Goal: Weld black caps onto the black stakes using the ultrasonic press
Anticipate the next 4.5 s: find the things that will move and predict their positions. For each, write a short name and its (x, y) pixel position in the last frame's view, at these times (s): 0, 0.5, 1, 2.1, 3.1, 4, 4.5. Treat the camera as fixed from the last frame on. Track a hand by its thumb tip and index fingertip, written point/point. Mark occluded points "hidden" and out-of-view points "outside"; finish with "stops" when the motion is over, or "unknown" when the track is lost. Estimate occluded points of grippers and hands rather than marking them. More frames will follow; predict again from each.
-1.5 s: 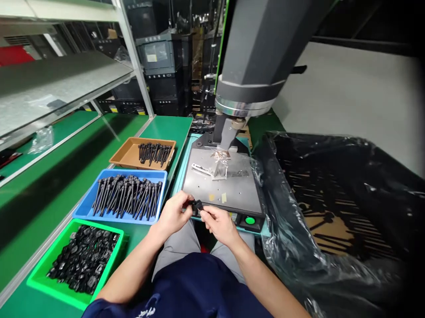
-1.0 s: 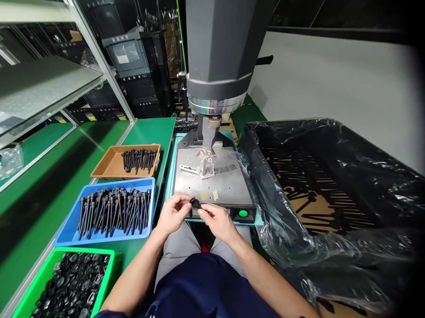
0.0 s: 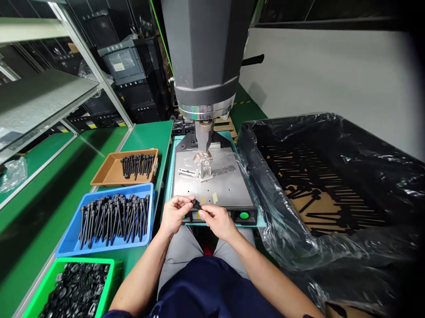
black plastic stake: (203, 210) (206, 211) (221, 213) (205, 167) stops
black plastic cap: (196, 204) (202, 205) (213, 195) (209, 158) (203, 156) stops
left hand: (193, 204)/(190, 202) (199, 205)/(199, 202) (198, 191)/(197, 185) (199, 161)/(195, 156) (195, 160)/(193, 155) (195, 161)/(191, 153) (193, 162)/(189, 154)
right hand: (200, 211)/(203, 221) (202, 209)/(204, 219) (214, 192)/(210, 195) (207, 160)/(208, 154) (211, 156)/(209, 150) (225, 156)/(216, 157) (224, 156)/(216, 159)

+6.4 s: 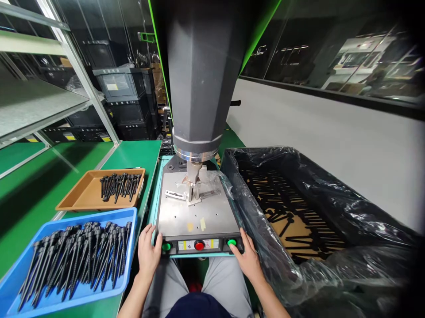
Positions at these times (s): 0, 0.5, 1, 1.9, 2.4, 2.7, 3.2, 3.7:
black plastic stake: (191, 193) (191, 193) (191, 193) (191, 191) (196, 210) (201, 230) (193, 242) (156, 246)
black plastic cap: hidden hidden hidden (194, 179) (200, 196) (205, 214) (192, 231) (155, 227)
left hand: (160, 235)/(156, 227) (180, 196)/(174, 186) (181, 183)/(181, 182) (187, 186)/(182, 179) (190, 197)/(185, 190) (188, 206)/(187, 203) (194, 237)/(194, 229) (161, 241)/(162, 244)
right hand: (233, 242)/(240, 227) (233, 242)/(239, 227) (232, 234)/(234, 228) (192, 179)/(192, 176) (199, 197)/(199, 194) (204, 214)/(204, 211) (187, 235)/(190, 225) (187, 234)/(189, 216)

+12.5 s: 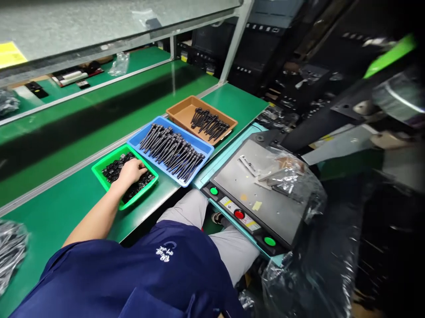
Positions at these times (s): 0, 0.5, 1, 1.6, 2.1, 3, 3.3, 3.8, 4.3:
black plastic stake: hidden hidden hidden (241, 214) (253, 211) (266, 211) (265, 210) (266, 211) (266, 216)
black plastic cap: hidden hidden (309, 252) (250, 216) (264, 211) (277, 210) (276, 209) (277, 210) (282, 203)

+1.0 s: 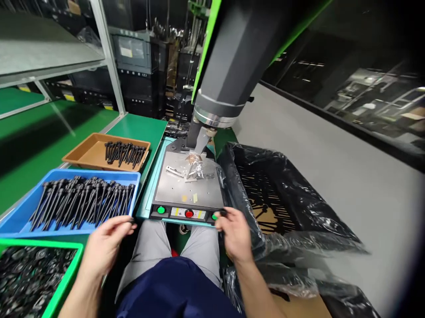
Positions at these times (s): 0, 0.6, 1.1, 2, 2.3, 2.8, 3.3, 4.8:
black plastic stake: hidden (182, 220) (188, 210) (194, 204) (193, 204) (195, 205) (200, 206) (196, 167)
black plastic cap: (222, 214) (186, 217) (192, 206) (197, 199) (196, 199) (197, 200) (202, 190) (199, 156)
right hand: (223, 218)/(227, 210) (187, 223)/(184, 215) (193, 212)/(194, 209) (196, 205)/(195, 204) (195, 205)/(196, 204) (195, 206)/(197, 205) (198, 194)/(199, 187) (195, 158)/(196, 153)

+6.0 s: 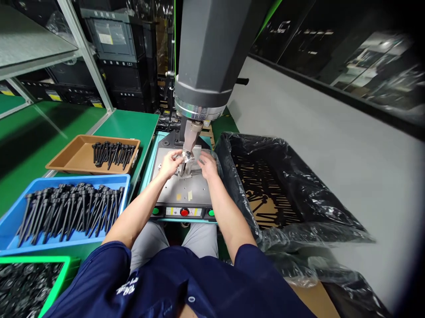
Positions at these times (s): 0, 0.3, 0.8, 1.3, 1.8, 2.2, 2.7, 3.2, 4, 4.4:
left hand: (184, 159)/(182, 152) (183, 160)/(181, 152) (166, 182)/(159, 170) (153, 209)/(145, 197) (153, 209)/(146, 197) (156, 202)/(150, 192) (179, 165)/(176, 158) (180, 160)/(179, 158) (181, 160)/(181, 156) (182, 162)/(183, 158)
right hand: (201, 155)/(201, 153) (199, 162)/(200, 162) (205, 186)/(204, 186) (213, 211)/(222, 202) (213, 212)/(223, 202) (212, 212)/(222, 202) (215, 211)/(221, 203) (184, 186)/(181, 181) (187, 153)/(187, 150) (187, 155)/(189, 151)

